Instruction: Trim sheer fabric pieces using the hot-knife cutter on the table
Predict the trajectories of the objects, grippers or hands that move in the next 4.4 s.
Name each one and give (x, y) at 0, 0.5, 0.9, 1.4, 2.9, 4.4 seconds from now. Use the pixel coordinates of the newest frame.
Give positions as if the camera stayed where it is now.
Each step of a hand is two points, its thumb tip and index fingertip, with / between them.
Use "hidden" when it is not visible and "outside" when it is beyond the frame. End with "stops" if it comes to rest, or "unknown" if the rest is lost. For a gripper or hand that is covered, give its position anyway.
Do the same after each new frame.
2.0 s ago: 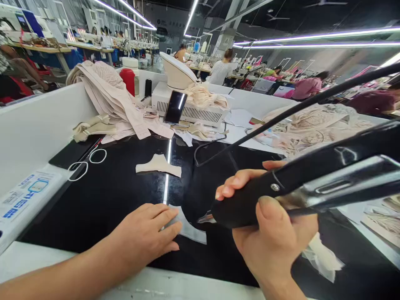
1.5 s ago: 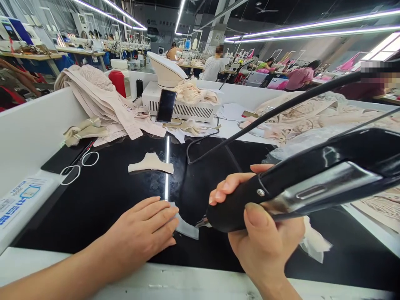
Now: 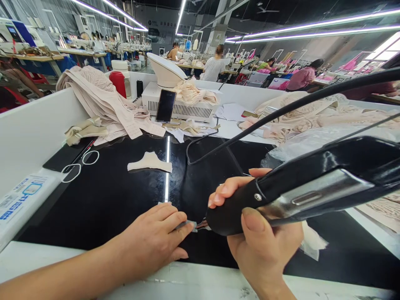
black hot-knife cutter: (306, 185) (309, 182) (307, 182) (304, 188) (185, 179) (184, 187)
sheer fabric piece: (191, 226) (191, 227) (193, 227) (191, 224) (155, 227) (155, 226)
left hand: (189, 257)/(194, 226) (191, 257)/(195, 231) (191, 262)/(196, 233) (189, 255)/(195, 228) (142, 231)/(140, 234) (139, 230)/(142, 234)
right hand: (243, 202)/(253, 174) (248, 197)/(258, 172) (247, 197)/(259, 173) (248, 201)/(256, 175) (145, 193)/(175, 163) (143, 206)/(172, 170)

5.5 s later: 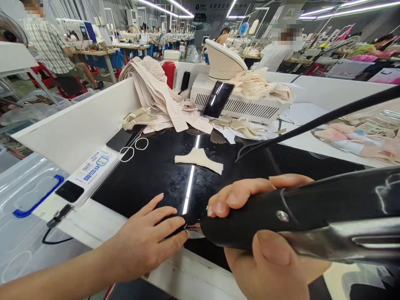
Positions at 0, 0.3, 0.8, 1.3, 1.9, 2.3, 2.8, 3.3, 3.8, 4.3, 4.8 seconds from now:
black hot-knife cutter: (312, 217) (310, 214) (307, 222) outside (382, 179) (348, 182) (334, 204) (347, 210) outside outside (391, 170)
sheer fabric piece: (195, 232) (196, 231) (198, 223) (213, 223) (216, 224) (214, 224) (208, 224) (209, 220) (206, 207) (206, 208) (204, 213)
left hand: (176, 237)/(187, 234) (178, 236)/(188, 234) (178, 229)/(186, 226) (191, 224)/(208, 213) (195, 242)/(212, 209) (198, 244)/(218, 211) (198, 245)/(218, 210) (198, 239)/(209, 217) (181, 187)/(183, 195) (203, 207)/(212, 198) (205, 234)/(216, 205)
right hand: (248, 212)/(272, 182) (257, 213)/(278, 184) (249, 217)/(273, 186) (331, 193)/(354, 169) (280, 180)/(301, 163) (273, 180)/(298, 164) (277, 194)/(296, 173) (299, 206)/(312, 175) (342, 188)/(363, 170) (309, 173)/(337, 159) (288, 173)/(314, 160)

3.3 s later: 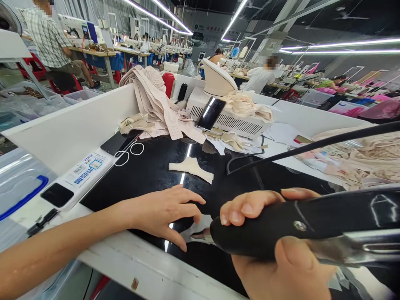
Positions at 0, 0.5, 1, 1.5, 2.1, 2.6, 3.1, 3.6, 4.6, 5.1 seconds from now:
black hot-knife cutter: (322, 227) (368, 221) (366, 198) (340, 192) (340, 197) (348, 213) (354, 239) (380, 236) (360, 248) (367, 233)
sheer fabric piece: (199, 229) (196, 216) (196, 218) (194, 222) (193, 224) (195, 223) (195, 223) (204, 217) (202, 233) (207, 231)
left hand: (188, 249)/(199, 226) (174, 195)/(174, 203) (194, 216)/(202, 207) (194, 244)/(206, 214) (192, 247)/(205, 216) (192, 248)/(206, 214) (192, 248)/(209, 217) (191, 218)/(195, 220) (193, 239)/(204, 236) (190, 249)/(205, 240)
right hand: (285, 222)/(294, 193) (317, 206)/(331, 190) (290, 191)/(311, 179) (274, 189)/(294, 178) (271, 194)/(292, 183) (269, 202)/(290, 189) (292, 234)/(302, 207) (311, 220)/(335, 203) (309, 243)/(320, 212) (296, 217)/(323, 202)

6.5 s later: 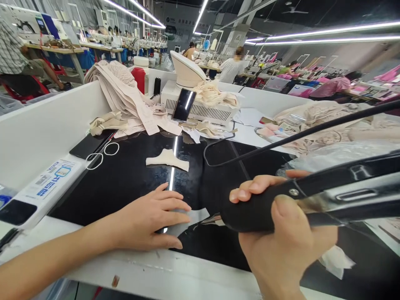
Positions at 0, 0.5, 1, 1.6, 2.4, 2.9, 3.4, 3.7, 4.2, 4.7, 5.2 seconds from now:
black hot-knife cutter: (322, 193) (342, 190) (359, 187) (350, 175) (374, 170) stops
sheer fabric piece: (188, 220) (188, 219) (188, 219) (182, 217) (173, 209) (165, 175) (170, 158) (170, 158) hidden hidden hidden
left hand: (178, 247)/(192, 225) (175, 245)/(194, 227) (173, 243)/(193, 228) (171, 209)/(177, 205) (171, 191)/(169, 195) (173, 162)/(171, 163) (167, 153)/(167, 148) (168, 155)/(164, 154) (165, 154)/(162, 156) (198, 203)/(194, 207) (217, 244)/(217, 247)
right hand: (268, 183)/(289, 173) (255, 188)/(274, 176) (272, 184)/(293, 174) (272, 179)/(276, 166) (184, 192)/(182, 197) (179, 168)/(181, 174) (174, 154)/(176, 155) (172, 157)/(174, 152) (166, 205)/(163, 204) (299, 248)/(287, 249) (297, 241)/(287, 246)

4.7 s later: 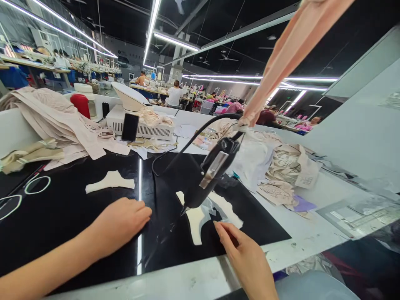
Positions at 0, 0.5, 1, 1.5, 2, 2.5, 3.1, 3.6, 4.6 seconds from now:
sheer fabric piece: (206, 213) (204, 212) (206, 229) (221, 235) (214, 219) (213, 217) (194, 246) (153, 247) (115, 236)
left hand: (145, 215)/(144, 220) (165, 248)/(166, 251) (167, 243)/(188, 224) (186, 236)/(186, 223) (181, 238)/(181, 224) (194, 237)/(192, 216) (172, 226)/(175, 242) (157, 241)/(152, 238) (119, 219)/(112, 222)
right hand: (215, 223)/(212, 228) (208, 218)/(208, 225) (213, 219)/(211, 229) (231, 232)/(224, 240) (220, 212)/(219, 219) (218, 209)/(219, 215) (207, 242)/(206, 248) (157, 221)/(157, 236) (139, 233)/(140, 238)

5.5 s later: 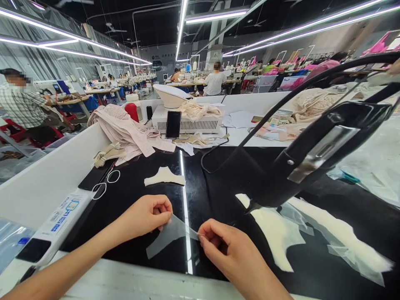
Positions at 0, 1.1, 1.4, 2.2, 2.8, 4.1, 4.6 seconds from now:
sheer fabric piece: (296, 218) (296, 218) (297, 214) (297, 268) (182, 237) (179, 206) (180, 206)
left hand: (169, 216)/(169, 219) (169, 203)/(168, 200) (169, 202)/(167, 199) (172, 203)/(172, 200) (191, 242)/(186, 242) (172, 195)/(164, 211) (173, 198)/(165, 206)
right hand: (201, 238)/(204, 248) (320, 242)/(308, 230) (305, 225)/(285, 219) (288, 235)/(284, 250) (190, 224)/(191, 224) (206, 210)/(213, 228) (209, 211)/(209, 229)

